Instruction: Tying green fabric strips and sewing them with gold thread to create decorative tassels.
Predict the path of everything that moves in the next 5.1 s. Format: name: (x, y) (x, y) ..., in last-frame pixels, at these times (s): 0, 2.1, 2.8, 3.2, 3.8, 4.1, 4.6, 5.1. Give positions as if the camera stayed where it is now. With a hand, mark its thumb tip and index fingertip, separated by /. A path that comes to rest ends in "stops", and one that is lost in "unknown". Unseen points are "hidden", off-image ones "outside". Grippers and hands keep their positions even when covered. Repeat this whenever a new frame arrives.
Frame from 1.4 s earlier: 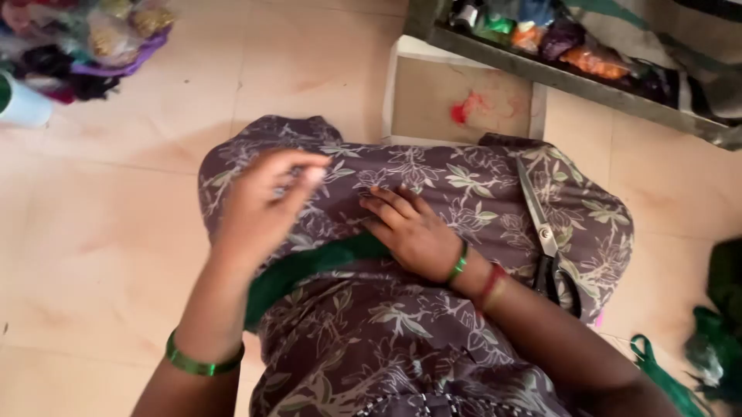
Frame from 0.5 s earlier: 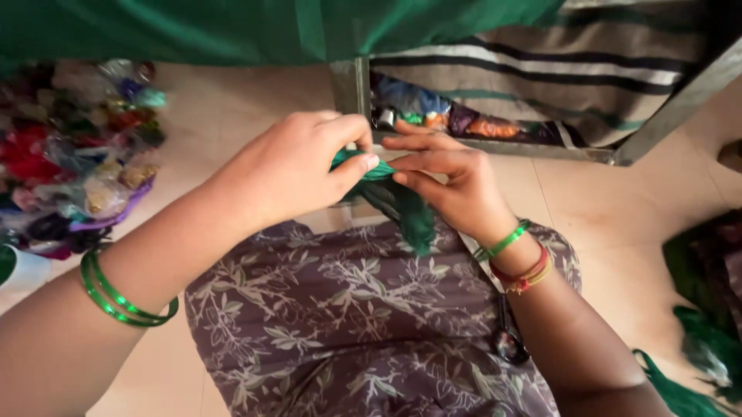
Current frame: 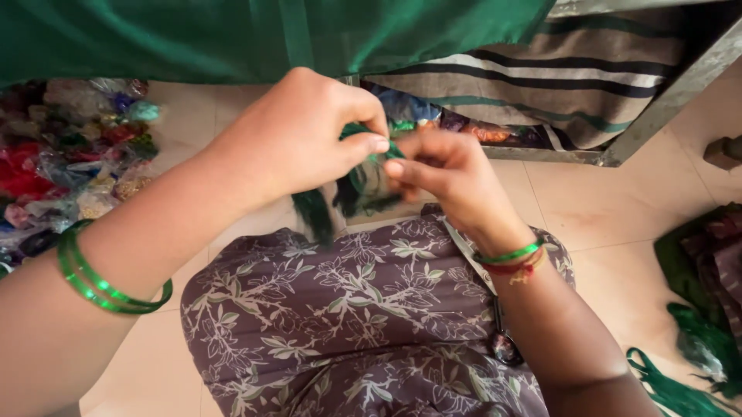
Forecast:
thick green thread bundle: (369, 162) hidden (385, 198) (368, 191) (366, 158) (361, 161) (357, 184) (375, 160)
green thread strand: hidden (202, 165) (232, 328) stops
left hand: (378, 147)/(377, 136) (243, 225)/(239, 225) (346, 190)/(362, 200) (394, 181)/(382, 172) (369, 132)/(360, 127) (350, 143)/(341, 130) (363, 175)/(362, 176) (355, 127)/(354, 153)

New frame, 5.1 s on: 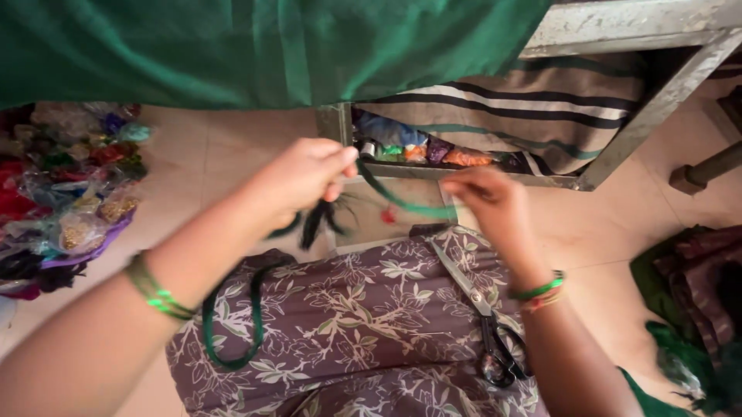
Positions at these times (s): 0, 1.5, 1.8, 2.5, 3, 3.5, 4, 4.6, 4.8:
thick green thread bundle: (371, 183) (597, 207) (431, 227) (362, 220) (354, 209) (367, 185) (363, 206) (356, 193) (379, 196)
green thread strand: hidden (283, 287) (285, 342) stops
left hand: (352, 152)/(350, 177) (322, 326)/(313, 330) (352, 277)/(350, 247) (380, 212)/(372, 204) (374, 195)/(371, 186) (385, 147)/(377, 137) (376, 175)/(368, 171) (345, 171)/(348, 161) (344, 179)/(340, 167)
right hand: (449, 189)/(448, 178) (620, 206)/(605, 207) (444, 254)/(430, 253) (393, 229)/(386, 212) (415, 196)/(410, 189) (373, 215)/(377, 203) (412, 190)/(410, 187) (471, 186)/(468, 184) (496, 180)/(494, 168)

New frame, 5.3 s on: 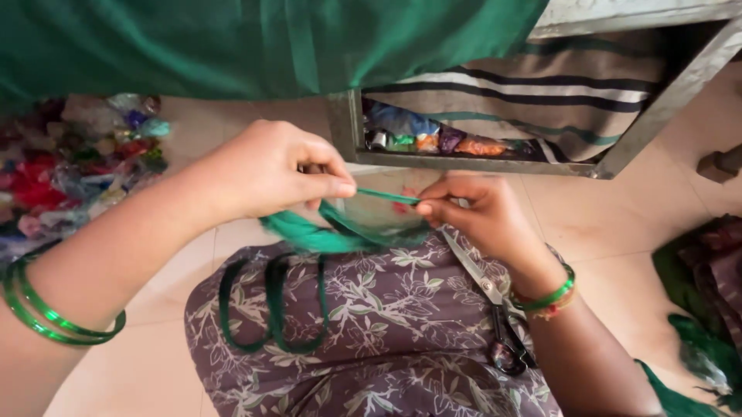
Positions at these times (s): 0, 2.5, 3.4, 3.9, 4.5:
thick green thread bundle: (348, 226) hidden (406, 199) (383, 161) (446, 163)
green thread strand: hidden (338, 280) (351, 316) stops
left hand: (349, 194)/(344, 190) (354, 334)/(343, 327) (413, 167)/(411, 159) (371, 108)/(366, 102) (397, 162)/(394, 153)

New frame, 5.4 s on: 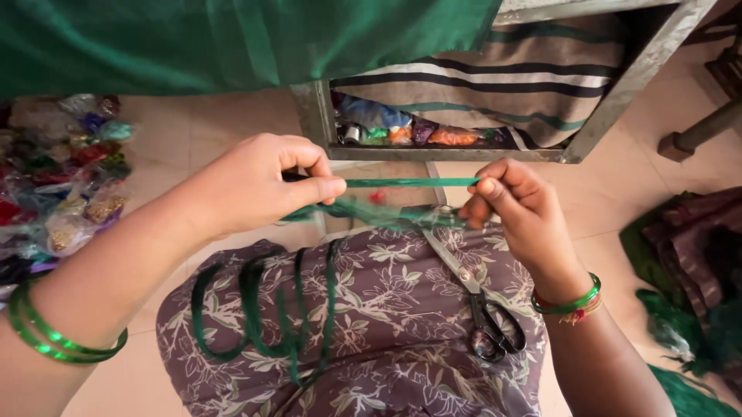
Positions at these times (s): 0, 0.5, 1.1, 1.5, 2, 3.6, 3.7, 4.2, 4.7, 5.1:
thick green thread bundle: (388, 197) (393, 204) (413, 239) (414, 229) (420, 248) outside outside (407, 238) (387, 252) (354, 256)
green thread strand: hidden hidden hidden hidden hidden (349, 192) (367, 240) (315, 212) stops
left hand: (335, 190)/(327, 195) (360, 203)/(342, 208) (374, 245)/(370, 255) (373, 239)/(376, 253) (385, 241)/(388, 255) (354, 269)/(353, 268) (362, 293)/(360, 291) (416, 282)/(428, 267) (390, 260)/(396, 271) (378, 249)/(400, 262)
right hand: (480, 189)/(475, 199) (453, 240)/(441, 206) (445, 270)/(442, 260) (464, 202)/(472, 211) (593, 231)/(591, 219) outside outside (472, 272)/(448, 253) (452, 277)/(434, 268) (434, 236)/(430, 208)

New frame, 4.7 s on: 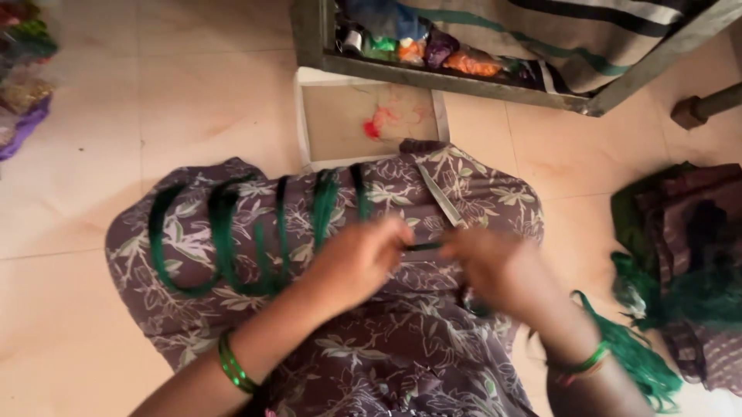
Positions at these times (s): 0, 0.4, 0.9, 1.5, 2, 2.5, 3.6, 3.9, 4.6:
thick green thread bundle: (423, 246) (388, 257) (393, 240) (435, 221) (167, 248) outside outside stops
green thread strand: (228, 249) (228, 249) (228, 249) (228, 249) (228, 249) (228, 249) (228, 249) (228, 249) (106, 235)
left hand: (402, 238)/(405, 249) (389, 225)/(413, 242) (406, 242)/(408, 269) (386, 242)/(390, 262) outside outside (260, 294)/(269, 275) (261, 292)/(261, 287) (41, 242)/(75, 262)
right hand: (469, 261)/(450, 252) (458, 215)/(456, 180) (429, 238)/(395, 211) (545, 176)/(475, 190) (400, 227)/(382, 198) (398, 241)/(361, 232) (351, 293)/(336, 291) (340, 305)/(325, 297) (211, 329)/(191, 343)

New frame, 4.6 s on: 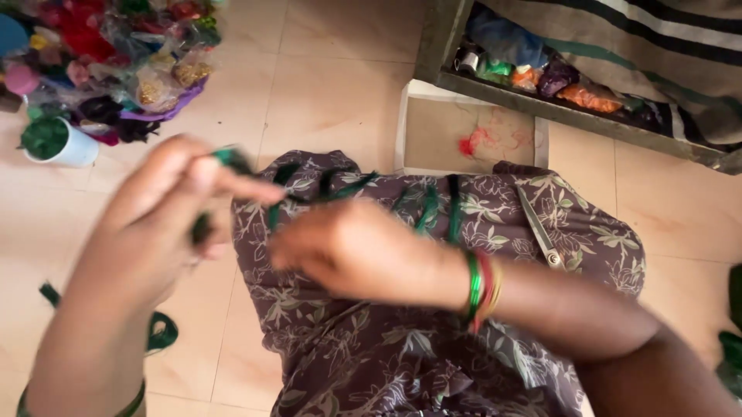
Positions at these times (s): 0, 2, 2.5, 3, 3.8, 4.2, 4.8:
green thread strand: (238, 168) outside (264, 23) (201, 105) (614, 262) (612, 249) (600, 249)
pink comb: hidden hidden hidden hidden (670, 300) (614, 288) (633, 243)
right hand: (296, 258)/(280, 264) (337, 79)/(328, 90) (365, 107)/(363, 128) (378, 142)/(376, 156) (688, 272)/(678, 275) (611, 298)/(629, 288) (657, 293)/(669, 292)

